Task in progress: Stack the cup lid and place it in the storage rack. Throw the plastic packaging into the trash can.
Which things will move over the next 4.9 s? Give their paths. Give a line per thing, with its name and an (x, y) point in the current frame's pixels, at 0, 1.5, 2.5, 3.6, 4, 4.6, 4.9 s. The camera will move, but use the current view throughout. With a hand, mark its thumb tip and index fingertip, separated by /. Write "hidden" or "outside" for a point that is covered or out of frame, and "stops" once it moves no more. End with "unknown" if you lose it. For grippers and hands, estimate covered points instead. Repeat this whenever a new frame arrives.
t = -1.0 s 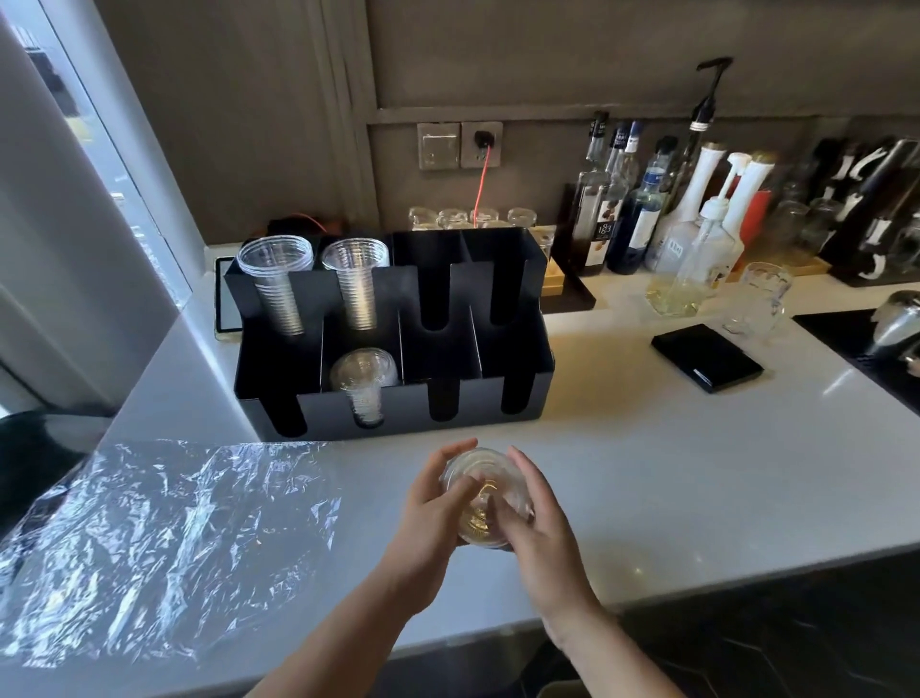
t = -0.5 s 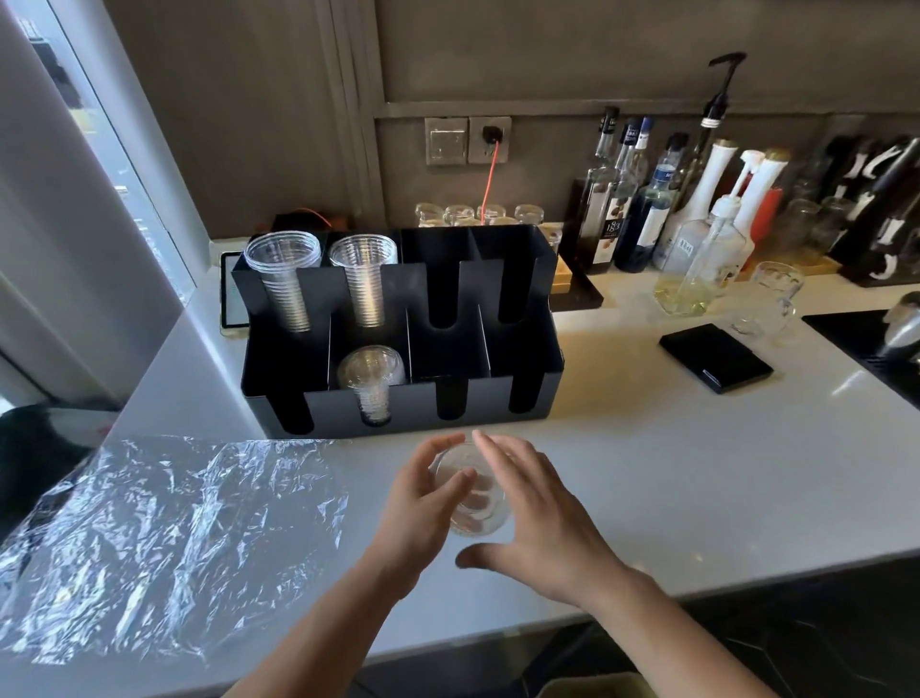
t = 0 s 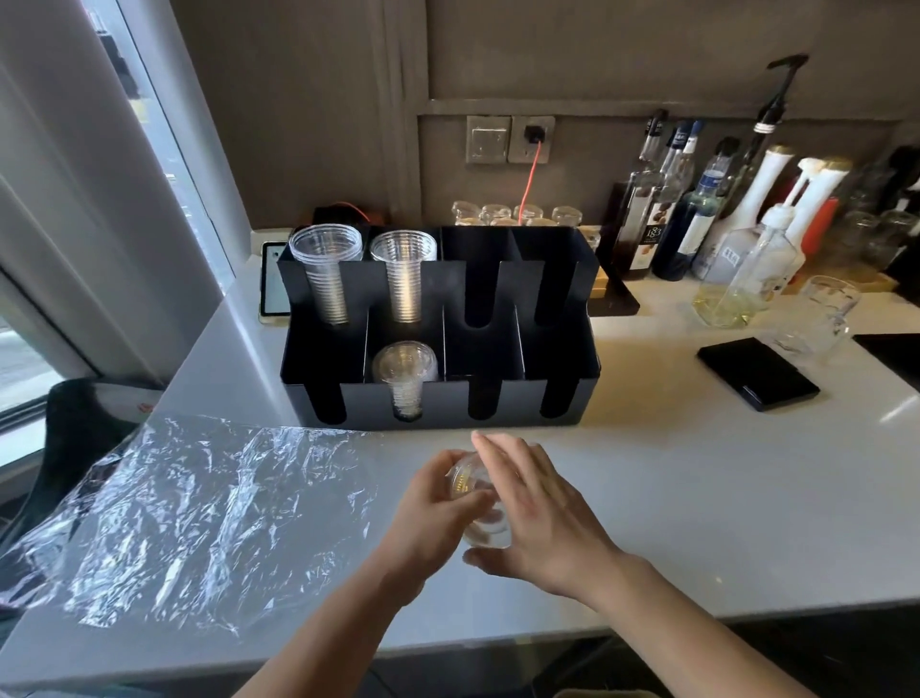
clear plastic cup lids: (479, 498) (409, 354) stops
clear plastic packaging bag: (201, 518) (201, 518) (201, 518) (238, 561) (241, 589) (273, 596) outside
left hand: (491, 499)/(488, 470) (178, 524)/(177, 515) (179, 525)/(178, 512) (313, 511)/(320, 430) (285, 482)/(261, 464) (202, 518)/(156, 547) (104, 594)/(81, 624)
right hand: (461, 553)/(477, 431) (386, 391)/(393, 315) (406, 390)/(404, 353) (431, 577)/(421, 572) (443, 568)/(433, 559) (358, 586)/(385, 543) (348, 627)/(394, 550)

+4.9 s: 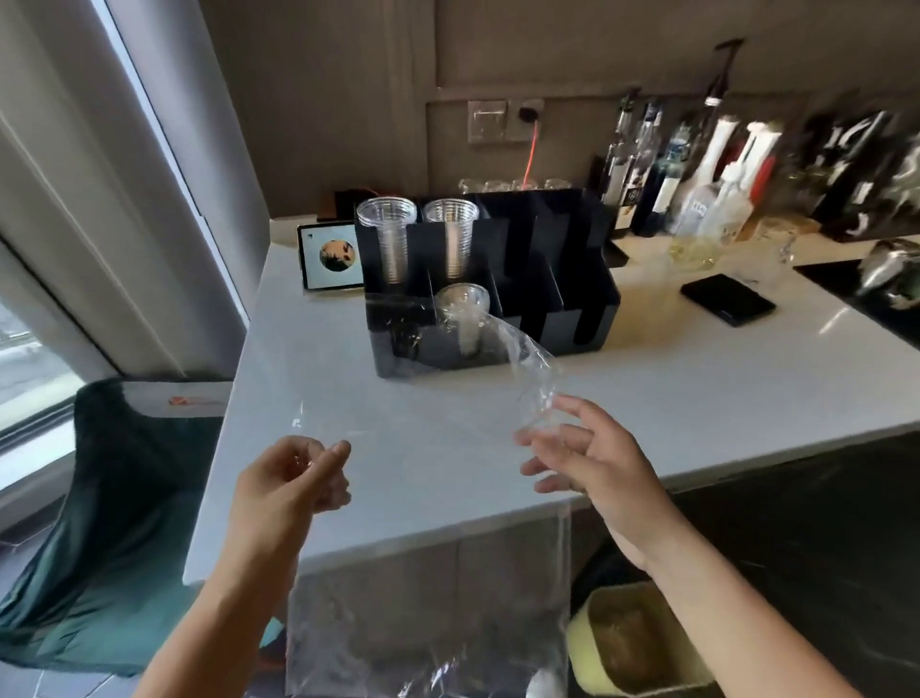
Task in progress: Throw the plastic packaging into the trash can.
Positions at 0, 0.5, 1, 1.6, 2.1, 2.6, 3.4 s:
clear plastic packaging bag: (428, 511) (512, 458) (576, 448) (646, 537) (811, 566) (793, 628) (674, 621)
left hand: (348, 448)/(333, 471) (393, 479)/(397, 436) (442, 418)/(482, 448) (555, 455)/(558, 401) (679, 479)/(680, 442) (699, 442)/(687, 416) (688, 439)/(681, 418)
right hand: (532, 438)/(536, 402) (601, 440)/(590, 409) (724, 413)/(690, 459) (749, 523)/(741, 499) outside (841, 648)/(845, 637) (687, 619)/(700, 635)

